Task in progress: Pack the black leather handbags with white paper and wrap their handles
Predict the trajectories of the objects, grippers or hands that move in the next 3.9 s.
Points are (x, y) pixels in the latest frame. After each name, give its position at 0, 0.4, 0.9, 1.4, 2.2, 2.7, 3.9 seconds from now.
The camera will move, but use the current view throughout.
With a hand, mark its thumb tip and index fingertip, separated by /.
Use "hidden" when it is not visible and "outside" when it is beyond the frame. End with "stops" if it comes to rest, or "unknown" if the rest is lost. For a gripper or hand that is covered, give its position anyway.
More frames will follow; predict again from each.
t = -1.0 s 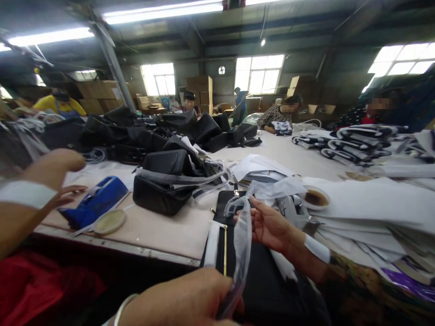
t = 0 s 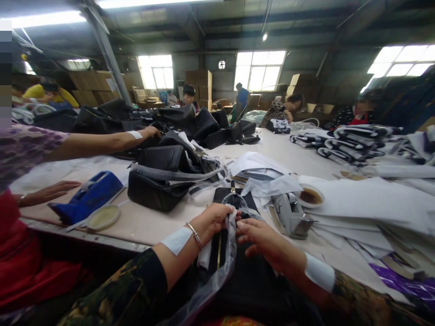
black strap in translucent sleeve: (230, 249) (230, 248) (230, 247) (223, 228) (211, 190) (210, 184) (226, 199)
right hand: (235, 224)/(234, 230) (226, 224)/(228, 222) (227, 222)/(229, 223) (231, 205)/(229, 206) (226, 207)/(227, 210) (224, 189)/(222, 169) (239, 174)/(224, 166)

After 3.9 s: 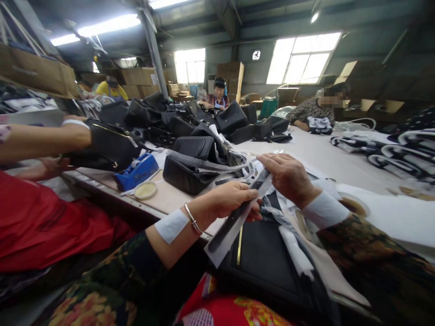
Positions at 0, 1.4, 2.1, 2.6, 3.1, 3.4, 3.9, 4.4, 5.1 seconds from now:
black strap in translucent sleeve: (255, 188) (212, 95) (248, 154) (250, 167) (244, 172) (253, 176) (249, 179) (255, 179) (256, 178)
right hand: (271, 167)/(256, 157) (248, 207)/(247, 208) (244, 192)/(244, 205) (252, 206)/(255, 215) (261, 192)/(260, 205) (257, 206)/(253, 210) (260, 209)/(252, 207) (257, 209)/(255, 211) (255, 210)/(257, 215)

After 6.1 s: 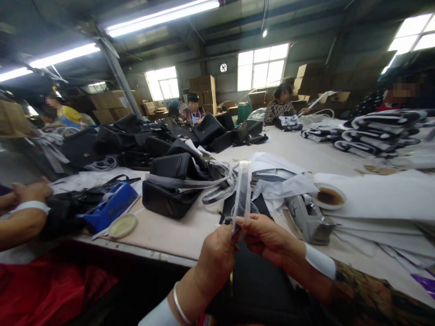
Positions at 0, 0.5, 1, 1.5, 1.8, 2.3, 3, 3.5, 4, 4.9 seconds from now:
black strap in translucent sleeve: (243, 195) (234, 198) (239, 198) (236, 199) (230, 197) (231, 202) (234, 207) (233, 209) (239, 214) (234, 212)
left hand: (233, 238)/(242, 237) (237, 225)/(239, 233) (229, 230)/(238, 228) (235, 247)/(244, 242) (230, 224)/(237, 238) (234, 224)/(238, 230) (238, 245)/(241, 252) (235, 226)/(236, 235) (238, 244)/(242, 251) (238, 226)/(242, 235)
right hand: (235, 218)/(241, 228) (237, 236)/(234, 242) (234, 225)/(236, 237) (233, 229)/(235, 234) (237, 236)/(232, 239) (237, 242)/(230, 244) (229, 232)/(233, 241) (236, 238)/(236, 245) (240, 225)/(244, 237) (239, 236)/(235, 242)

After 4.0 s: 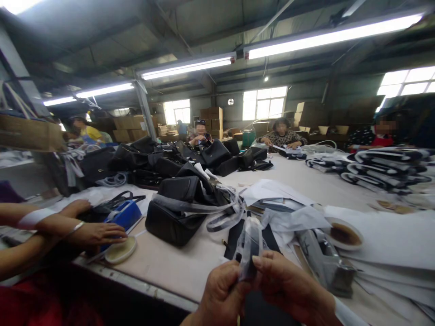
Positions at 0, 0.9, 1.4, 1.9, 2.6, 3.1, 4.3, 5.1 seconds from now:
black strap in translucent sleeve: (249, 246) (244, 243) (244, 248) (244, 253) (244, 257) (246, 267) (247, 272) (246, 264)
left hand: (249, 281)/(254, 293) (249, 260)/(252, 272) unknown
right hand: (252, 259)/(255, 274) (249, 273)/(244, 280) unknown

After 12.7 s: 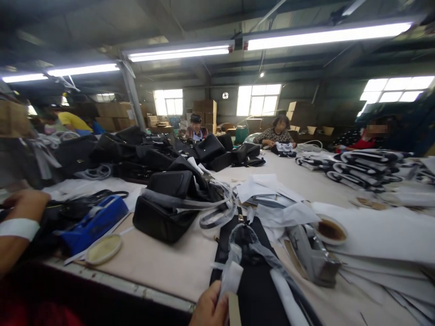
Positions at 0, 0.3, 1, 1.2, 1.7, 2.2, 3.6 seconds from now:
white paper-wrapped strap bundle: (230, 283) (229, 287) (230, 284) (231, 284) (230, 288) (229, 292) (224, 280)
tan backing strip with white label: hidden hidden (297, 279) (281, 292) (274, 293) (268, 294) (238, 304)

